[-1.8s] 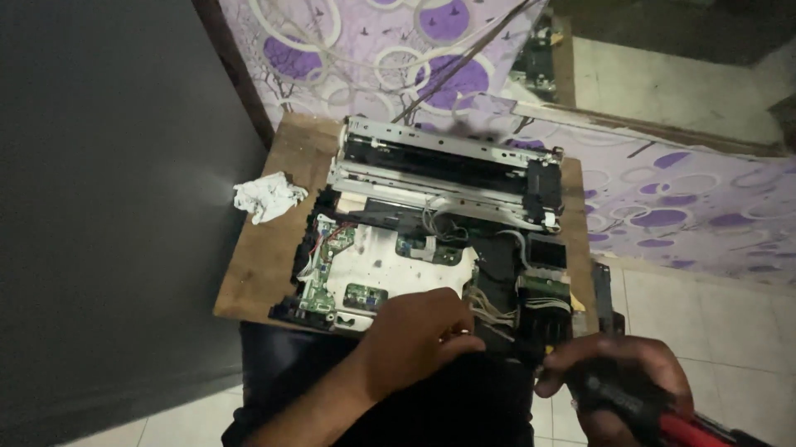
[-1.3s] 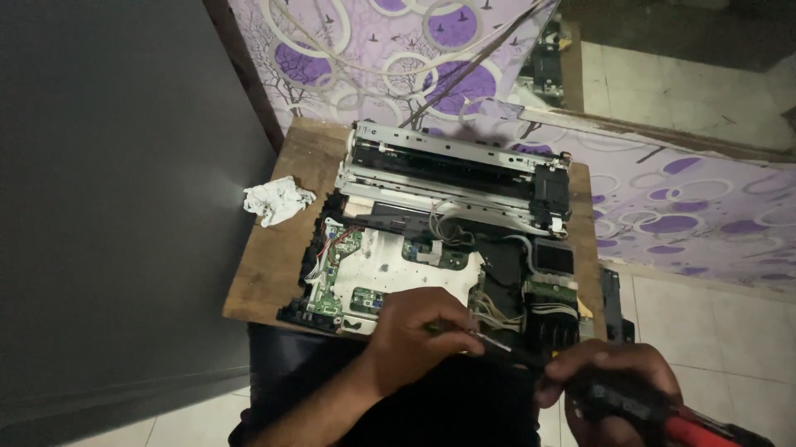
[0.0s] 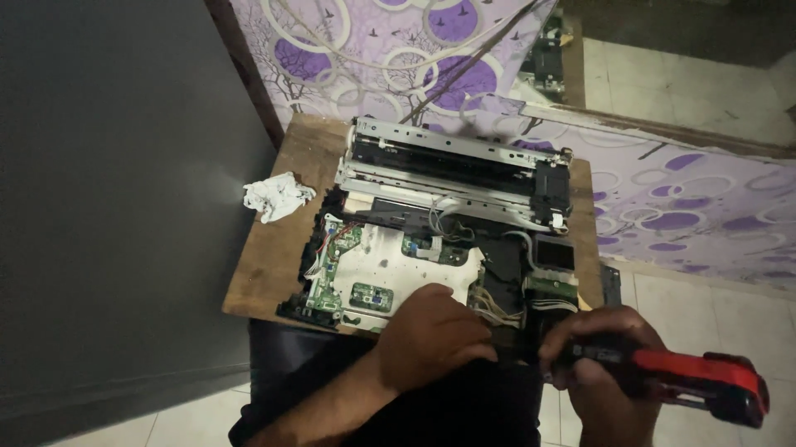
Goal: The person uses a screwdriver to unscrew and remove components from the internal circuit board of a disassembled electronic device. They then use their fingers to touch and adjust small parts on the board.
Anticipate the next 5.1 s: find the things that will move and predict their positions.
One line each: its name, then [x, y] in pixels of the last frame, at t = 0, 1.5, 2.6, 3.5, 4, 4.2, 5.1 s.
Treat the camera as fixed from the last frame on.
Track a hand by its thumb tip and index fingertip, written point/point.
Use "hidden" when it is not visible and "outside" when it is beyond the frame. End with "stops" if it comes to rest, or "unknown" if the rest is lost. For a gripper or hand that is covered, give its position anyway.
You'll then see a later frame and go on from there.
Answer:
red and black screwdriver: [628, 366] [534, 334] [542, 330] [550, 328] [542, 331] [542, 322] [545, 346]
right hand: [582, 367]/[578, 335] [485, 340]/[496, 319] [498, 349]/[537, 290] [506, 350]/[553, 309] [504, 350]/[549, 310] [502, 347]/[533, 277] [504, 376]/[544, 293]

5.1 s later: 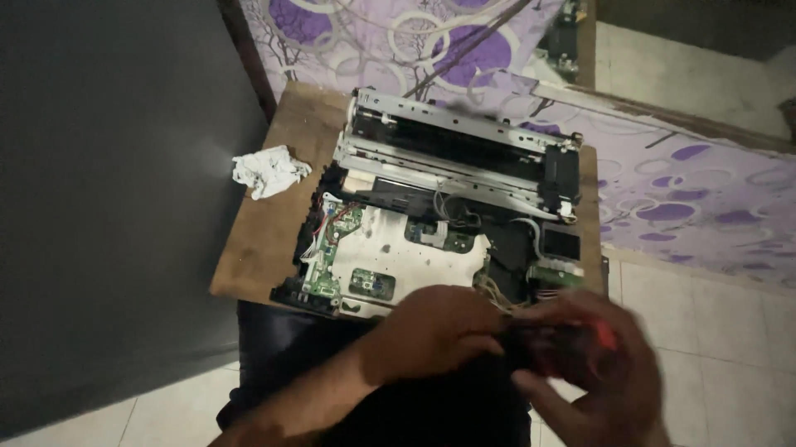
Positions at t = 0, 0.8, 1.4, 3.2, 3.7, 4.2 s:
red and black screwdriver: [560, 346] [634, 286] [610, 273] [551, 330] [498, 351] [401, 384]
left hand: [506, 349]/[501, 334] [458, 296]/[454, 303] [455, 300]/[460, 299] [371, 302]/[364, 314] [332, 291]/[331, 287] [334, 274]/[335, 276]
right hand: [516, 375]/[564, 292] [554, 276]/[564, 261] [539, 259]/[554, 250] [598, 313]/[577, 316] [475, 355]/[442, 309] [397, 413]/[388, 317]

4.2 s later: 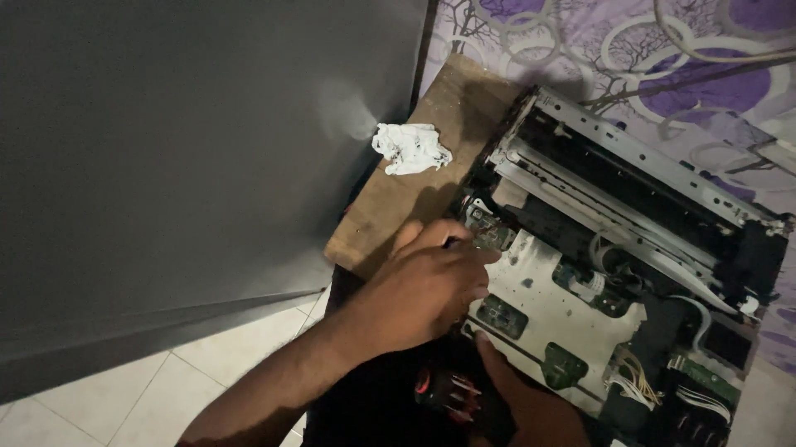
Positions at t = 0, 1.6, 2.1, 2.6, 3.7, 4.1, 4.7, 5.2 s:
red and black screwdriver: [479, 407] [552, 393] [693, 409] [642, 390] [612, 411] [611, 411] [563, 400] [525, 353]
left hand: [486, 298]/[481, 298] [429, 287]/[454, 274] [460, 318]/[460, 301] [469, 323]/[480, 294] [475, 337]/[482, 301] [477, 339]/[480, 303] [471, 327]/[493, 305] [393, 297]/[429, 269]
right hand: [466, 434]/[483, 335] outside/[509, 369] [698, 426]/[699, 388] [647, 440]/[564, 342] outside/[540, 352] outside/[541, 353] [514, 435]/[499, 350] [484, 376]/[469, 326]

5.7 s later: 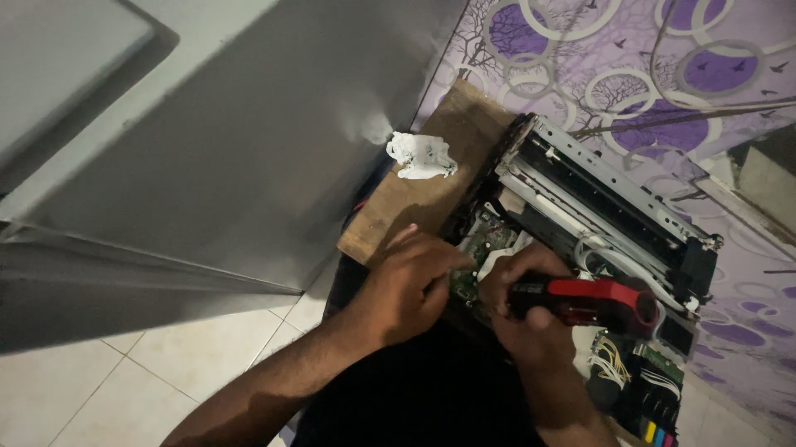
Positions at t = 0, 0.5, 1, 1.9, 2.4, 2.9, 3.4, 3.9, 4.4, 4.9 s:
red and black screwdriver: [557, 298] [549, 317] [538, 300] [539, 308] [548, 312] [542, 306] [542, 316] [538, 310] [541, 314] [551, 304]
left hand: [440, 278]/[471, 264] [477, 308]/[483, 310] [499, 312]/[476, 314] [517, 325]/[489, 315] [513, 328]/[510, 314] [513, 326]/[506, 309] [499, 317]/[494, 314] [507, 319]/[496, 313] [506, 323]/[503, 319] [511, 317]/[502, 318]
right hand: [534, 317]/[510, 282] [500, 322]/[495, 301] [559, 346]/[577, 259] [510, 335]/[542, 271] [521, 346]/[547, 276] [527, 343]/[565, 294] [516, 355]/[547, 293] [530, 353]/[551, 264] [536, 356]/[553, 285] [521, 333]/[567, 285]

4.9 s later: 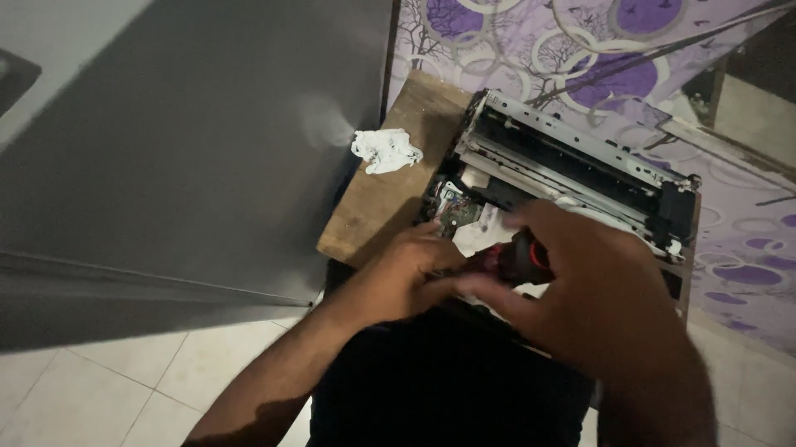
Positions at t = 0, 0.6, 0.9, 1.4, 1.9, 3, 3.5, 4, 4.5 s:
red and black screwdriver: [500, 263] [496, 268] [478, 272] [488, 272] [502, 271] [713, 356] [728, 359] [732, 381] [697, 374]
left hand: [469, 284]/[461, 286] [469, 291]/[463, 288] [459, 276]/[439, 286] [455, 279]/[430, 289] [460, 287]/[443, 294] [559, 281]/[570, 277] [566, 279]/[578, 269] [647, 298]/[643, 264] [578, 278]/[582, 281]
right hand: [471, 295]/[507, 242] [463, 287]/[505, 257] [488, 305]/[464, 254] [474, 303]/[475, 222] [475, 304]/[500, 234] [668, 333]/[677, 307] [683, 337]/[691, 309] [710, 404]/[721, 355] [683, 399]/[687, 351]

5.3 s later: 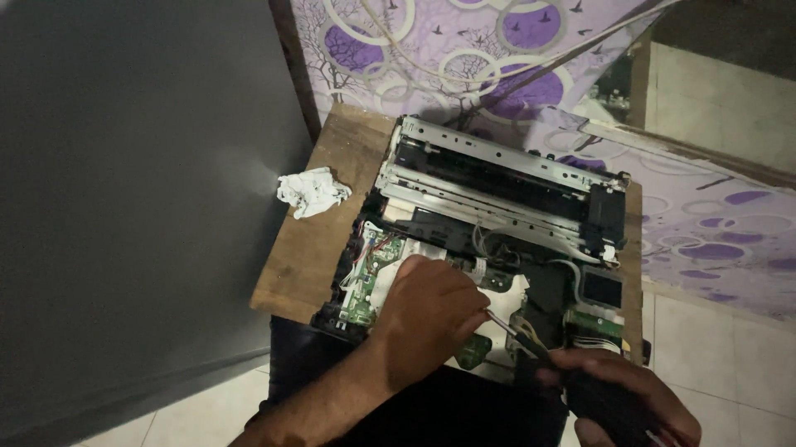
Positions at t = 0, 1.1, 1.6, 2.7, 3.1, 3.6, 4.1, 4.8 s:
red and black screwdriver: [597, 397] [584, 383] [599, 406] [574, 377] [547, 331] [494, 239] [450, 220] [440, 208]
left hand: [487, 314]/[479, 317] [475, 323]/[460, 332] [476, 333]/[469, 332] [470, 339]/[477, 313] [383, 301]/[383, 272] [332, 276]/[334, 254] [334, 269]/[341, 251] [343, 271]/[347, 249]
right hand: [578, 416]/[580, 365] [578, 404]/[568, 353] [566, 411]/[565, 368] [554, 392]/[553, 350] [531, 356]/[526, 308] [458, 253]/[456, 226] [419, 232]/[419, 216] [404, 228]/[402, 213]

